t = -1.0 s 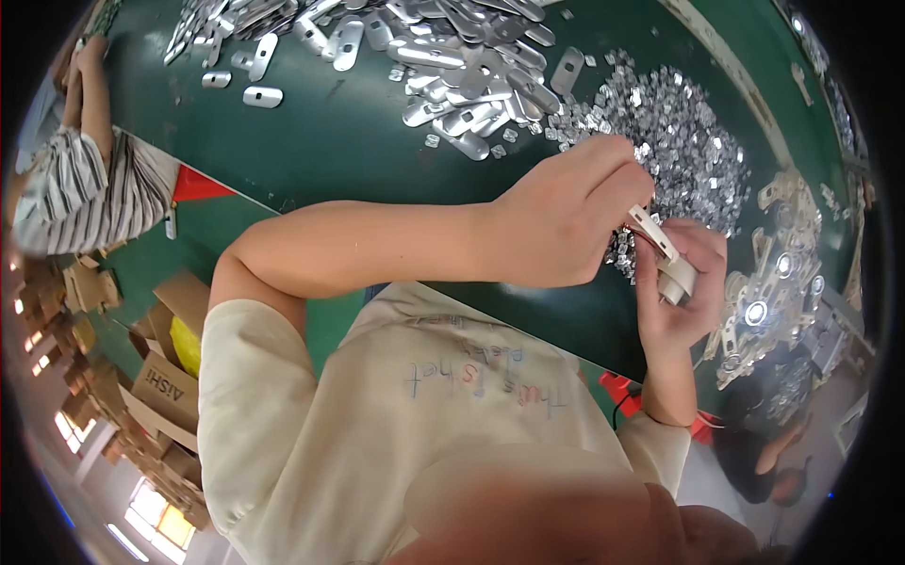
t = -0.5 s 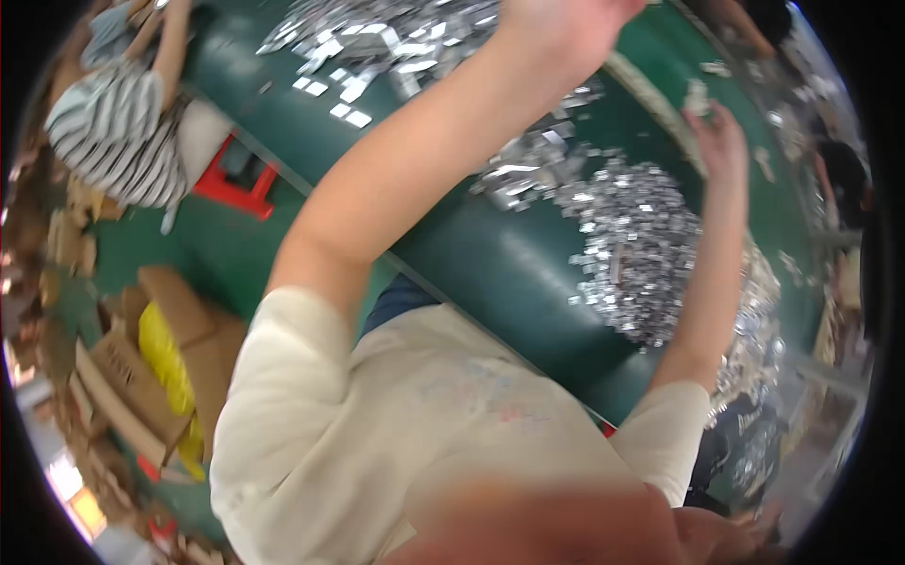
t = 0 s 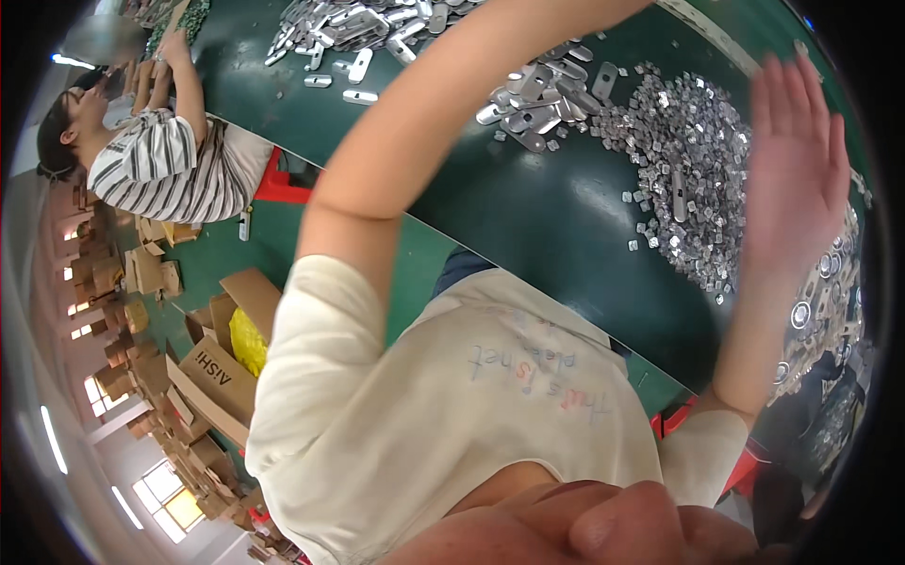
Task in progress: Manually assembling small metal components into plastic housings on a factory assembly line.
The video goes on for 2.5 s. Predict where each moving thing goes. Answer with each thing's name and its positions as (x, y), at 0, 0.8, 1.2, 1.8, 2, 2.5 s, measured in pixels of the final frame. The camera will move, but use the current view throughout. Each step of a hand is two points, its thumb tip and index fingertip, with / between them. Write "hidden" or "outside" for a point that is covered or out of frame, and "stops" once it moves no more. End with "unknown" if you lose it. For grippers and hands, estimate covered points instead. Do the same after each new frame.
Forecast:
oblong metal plate: (679, 194) (678, 180) (678, 171) (677, 209) (685, 223) (680, 220)
small square metal clip: hidden hidden (720, 201) (706, 226) (707, 231) hidden
left hand: (719, 2)/outside (660, 184)/(685, 186) (669, 183)/(678, 139) (662, 225)/(667, 187) (665, 239)/(671, 200) (662, 238)/(671, 200)
right hand: (835, 137)/(776, 66) (714, 212)/(717, 201) (723, 214)/(721, 192) (713, 253)/(717, 231) (712, 246)/(718, 221) (710, 264)/(725, 224)

